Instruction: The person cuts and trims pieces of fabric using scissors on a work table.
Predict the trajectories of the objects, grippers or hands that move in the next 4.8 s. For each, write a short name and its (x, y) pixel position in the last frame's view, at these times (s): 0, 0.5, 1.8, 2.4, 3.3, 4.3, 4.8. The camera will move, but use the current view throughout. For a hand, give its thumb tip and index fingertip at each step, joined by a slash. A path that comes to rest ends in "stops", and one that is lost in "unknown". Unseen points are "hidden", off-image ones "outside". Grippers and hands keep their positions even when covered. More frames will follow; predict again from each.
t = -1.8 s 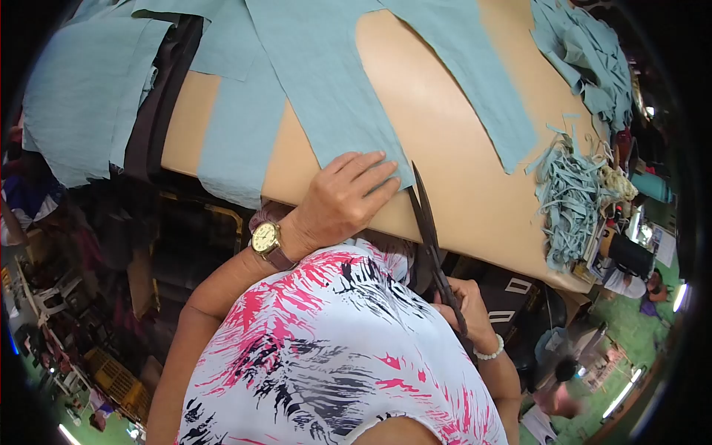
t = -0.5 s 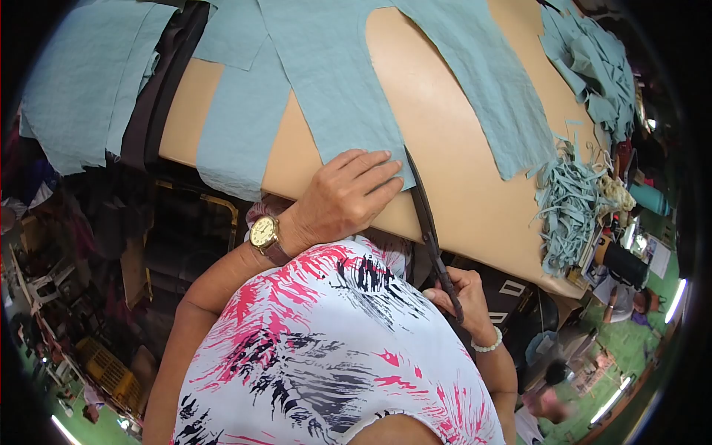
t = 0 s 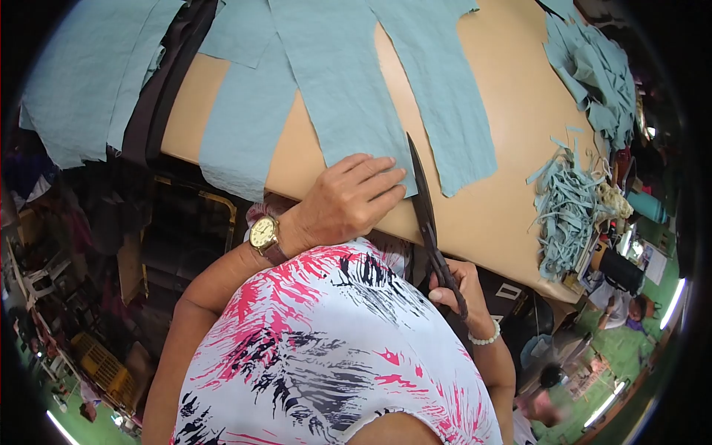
large black tailor's scissors: (426, 222) (421, 215) (415, 202) (413, 206) (407, 190) (401, 179) (397, 162)
large teal fabric garment piece: (350, 50) (349, 51) (343, 54) (343, 56) (337, 59) (356, 18) (354, 22)
left hand: (387, 198)/(397, 188) (384, 203)/(393, 192) (377, 213)/(386, 203) (375, 216)/(386, 205) (370, 233)/(382, 220) (358, 133)/(359, 124) (355, 145)/(358, 133)
right hand: (423, 295)/(436, 290) (420, 285)/(431, 285) (412, 270)/(421, 268) (407, 269)/(420, 273) (409, 247)/(415, 254) (407, 252)/(419, 262) (412, 232)/(418, 246)

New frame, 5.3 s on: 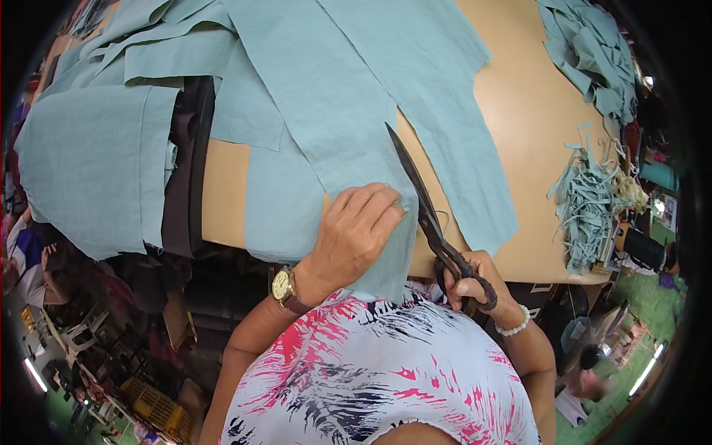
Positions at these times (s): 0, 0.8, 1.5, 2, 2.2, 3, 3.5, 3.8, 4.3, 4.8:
large black tailor's scissors: (428, 218) (425, 225) (418, 235) (422, 241) (422, 240) (418, 268) (414, 278) (417, 277) (415, 277) (412, 285)
large teal fabric garment piece: (362, 89) (358, 96) (354, 107) (362, 110) (363, 112) (368, 121) (379, 136) (379, 138) (378, 139) (385, 139)
left hand: (392, 219)/(394, 213) (390, 222)/(392, 215) (388, 225)/(387, 220) (395, 235)/(396, 231) (397, 239)/(397, 235) (403, 247)/(405, 242) (403, 256)/(404, 251) (404, 261)/(403, 257) (402, 264)/(400, 258) (408, 263)/(409, 255)
right hand: (449, 287)/(455, 290) (439, 285)/(445, 296) (421, 295)/(426, 304) (418, 300)/(427, 312) (416, 295)/(423, 307) (405, 296)/(411, 306) (401, 303)/(407, 318) (408, 300)/(404, 315) (404, 294)/(401, 312) (395, 298)/(398, 313)

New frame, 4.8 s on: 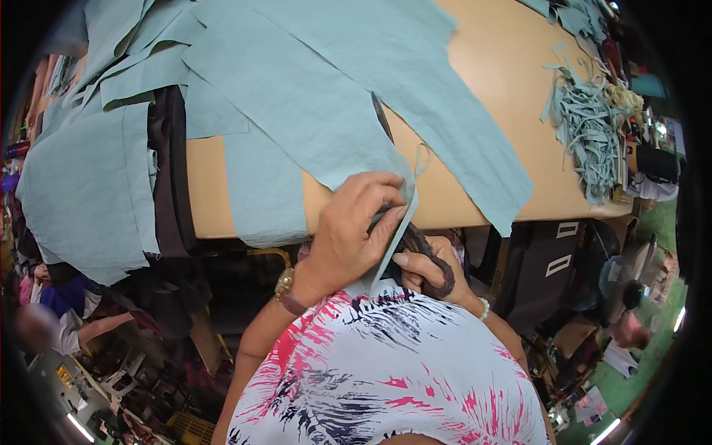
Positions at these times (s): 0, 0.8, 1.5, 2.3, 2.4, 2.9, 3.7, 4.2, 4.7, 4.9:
large black tailor's scissors: (414, 236) (444, 201) (486, 168) (482, 249) (481, 250) (483, 239) (483, 235) (480, 243) (478, 254) (476, 258)
large teal fabric garment piece: (334, 83) (370, 58) (375, 23) (376, 132) (376, 135) (366, 135) (362, 138) (363, 142) (366, 143) (371, 141)
left hand: (397, 207)/(394, 195) outside outside (453, 225)/(442, 194) (450, 226)/(442, 207) (445, 227)/(446, 223) (443, 230)/(442, 225) (445, 234)/(446, 218) (443, 234)/(442, 212) (428, 218)/(428, 194)
right hand: (397, 254)/(406, 271) (465, 245)/(478, 264) (510, 222)/(515, 237) (496, 295)/(506, 301) (496, 296)/(504, 302) (518, 281)/(501, 286) (525, 272)/(504, 281) (508, 279)/(498, 286) (487, 287)/(494, 293) (486, 290)/(492, 295)

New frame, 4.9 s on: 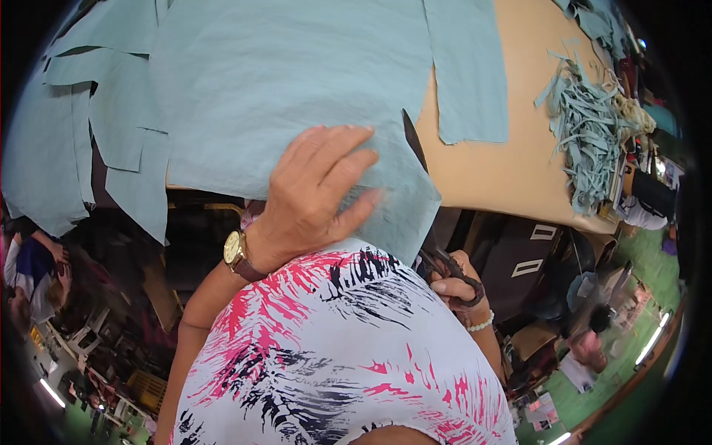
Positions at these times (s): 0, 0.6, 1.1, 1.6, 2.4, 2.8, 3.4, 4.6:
large black tailor's scissors: (431, 245) (424, 258) (433, 270) (434, 274) (426, 234) (426, 227) (431, 225) (430, 241)
large teal fabric garment piece: (306, 83) (319, 69) (322, 67) (326, 52) (325, 55) (324, 57) (325, 52) (337, 50)
left hand: (368, 186)/(369, 154) (363, 155)/(358, 90) (376, 159)/(370, 95) (379, 162)/(367, 94) unknown
right hand: (436, 284)/(444, 291) (422, 294)/(427, 301) (419, 298)/(423, 307) (417, 288)/(414, 296) (430, 282)/(411, 290) (430, 293)/(411, 294) (437, 298)/(416, 292) (432, 286)/(424, 294)

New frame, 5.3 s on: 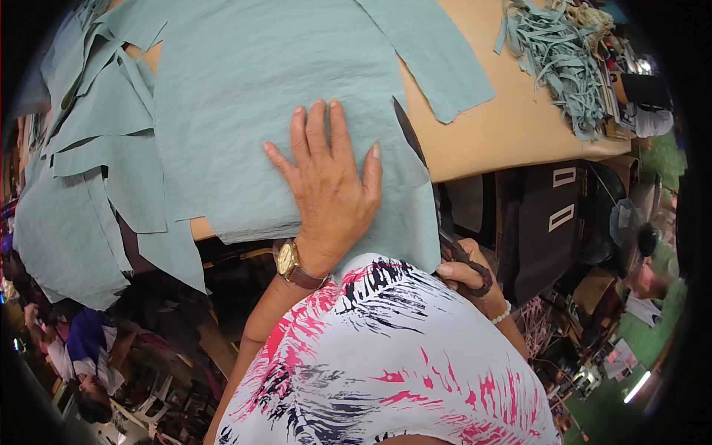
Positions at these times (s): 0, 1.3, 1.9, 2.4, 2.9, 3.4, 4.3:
large black tailor's scissors: (441, 222) (450, 141) (446, 129) (443, 124) (448, 131) (457, 143) (461, 179)
large teal fabric garment piece: (289, 95) (294, 46) (305, 35) (329, 9) outside (281, 61) (269, 72)
left hand: (372, 151)/(336, 106) outside outside unknown
right hand: (438, 267)/(445, 275) (458, 186)/(469, 209) (463, 180)/(477, 205) (466, 178)/(463, 189) (466, 179)/(465, 189) (472, 186)/(481, 206) (500, 252)/(490, 251)

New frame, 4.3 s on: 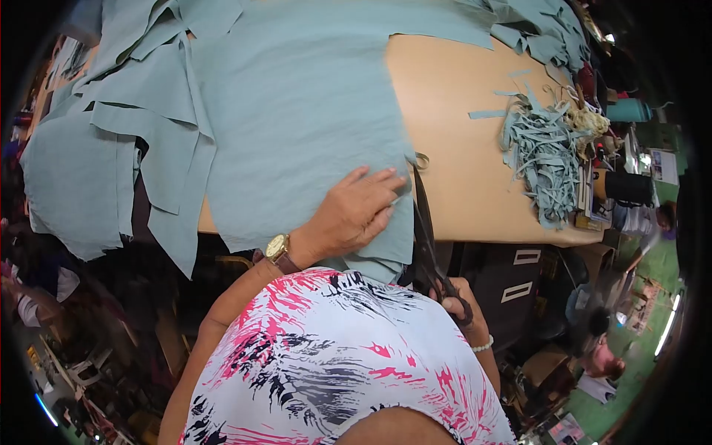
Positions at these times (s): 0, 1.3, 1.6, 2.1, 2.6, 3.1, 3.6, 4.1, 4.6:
large black tailor's scissors: (424, 243) (429, 219) (431, 219) (433, 217) (429, 194) (430, 200) (428, 204) (428, 191) (423, 181)
large teal fabric garment piece: (306, 122) (316, 117) (321, 112) (327, 109) (324, 109) (324, 109) (334, 88) (333, 90) hidden
left hand: (385, 210)/(396, 194) (405, 225)/(410, 218) (406, 225)/(412, 219) (407, 224)/(411, 218) (404, 232)/(404, 230) (401, 235)/(404, 229) (400, 147)/(406, 121) (390, 140)/(408, 126) unknown
right hand: (440, 303)/(435, 303) (438, 267)/(428, 272) (429, 268)/(431, 277) (443, 267)/(435, 273) (443, 238)/(434, 252) (436, 245)/(436, 256) (424, 245)/(432, 257) (437, 241)/(433, 253) (427, 228)/(425, 242)

